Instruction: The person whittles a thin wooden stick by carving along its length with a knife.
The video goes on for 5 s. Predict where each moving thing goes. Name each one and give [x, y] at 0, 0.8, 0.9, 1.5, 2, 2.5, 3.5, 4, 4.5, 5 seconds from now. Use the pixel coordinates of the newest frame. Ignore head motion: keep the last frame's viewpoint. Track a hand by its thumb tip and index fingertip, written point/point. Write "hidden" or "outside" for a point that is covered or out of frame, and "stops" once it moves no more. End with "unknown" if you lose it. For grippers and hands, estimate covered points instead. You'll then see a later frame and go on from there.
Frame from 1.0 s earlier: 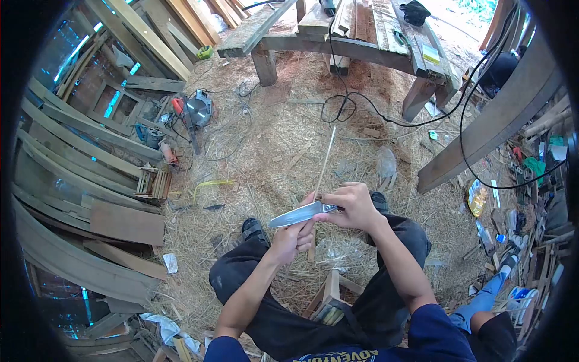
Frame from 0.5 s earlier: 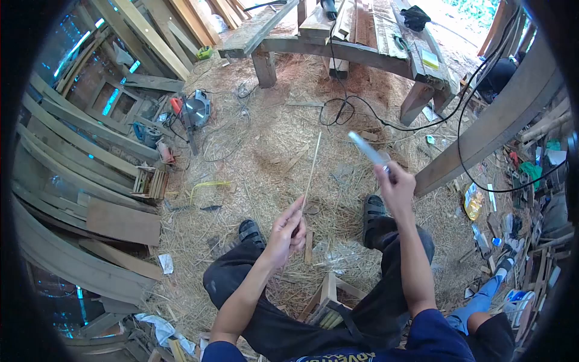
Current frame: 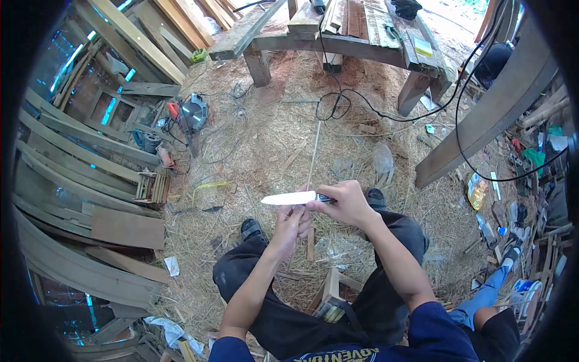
steel-bladed knife with dark handle: [306, 197] [307, 204] [309, 205] [317, 197] [312, 208] [345, 166] [299, 204] [310, 197] [319, 190] [338, 166]
thin wooden stick: [313, 165] [318, 169] [318, 170] [310, 169] [319, 170] [317, 176] [309, 168] [312, 174] [312, 171] [316, 179]
left hand: [303, 201]/[306, 187] [308, 209]/[307, 191] [309, 209]/[310, 192] [303, 207]/[304, 192] [308, 215]/[309, 196] [302, 216]/[307, 200] [299, 208]/[302, 194] [302, 213]/[304, 198] [302, 211]/[306, 196] [302, 217]/[305, 204]
right hand: [311, 206]/[321, 196] [314, 213]/[321, 199] [316, 213]/[322, 198] [324, 206]/[333, 195] [319, 217]/[329, 201] [345, 177]/[361, 177] [305, 214]/[318, 202] [315, 205]/[326, 197] [321, 199]/[336, 188] [338, 175]/[354, 174]

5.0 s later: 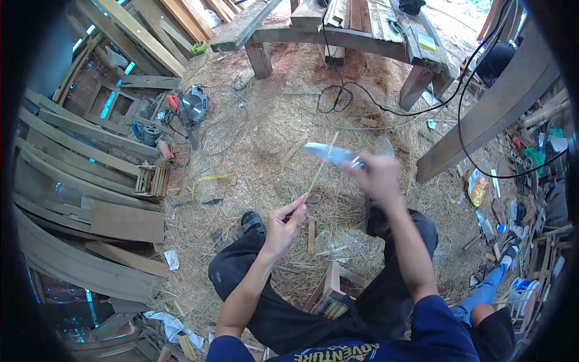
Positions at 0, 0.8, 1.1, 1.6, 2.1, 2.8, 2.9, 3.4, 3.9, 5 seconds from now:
steel-bladed knife with dark handle: [342, 157] [377, 139] [336, 172] [328, 157] [321, 172] [307, 189] [309, 190] [328, 180] [344, 154] [382, 135]
thin wooden stick: [319, 171] [328, 176] [320, 191] [255, 146] [265, 119] [327, 130] [327, 132] [330, 142] [315, 181] [321, 181]
left hand: [305, 209]/[308, 196] [307, 202]/[310, 188] [304, 202]/[304, 194] [295, 182]/[287, 172] [278, 175]/[283, 172] [306, 194]/[308, 179] [306, 196]/[309, 183] [309, 199]/[313, 189] [302, 199]/[306, 189] [307, 207]/[313, 198]
right hand: [342, 167]/[358, 166] [368, 152]/[380, 143] [342, 183]/[350, 175] [319, 181]/[321, 183] [309, 177]/[308, 181] [313, 198]/[319, 182] [315, 199]/[323, 184] [331, 188]/[343, 176] [345, 163]/[356, 158] [382, 146]/[391, 150]

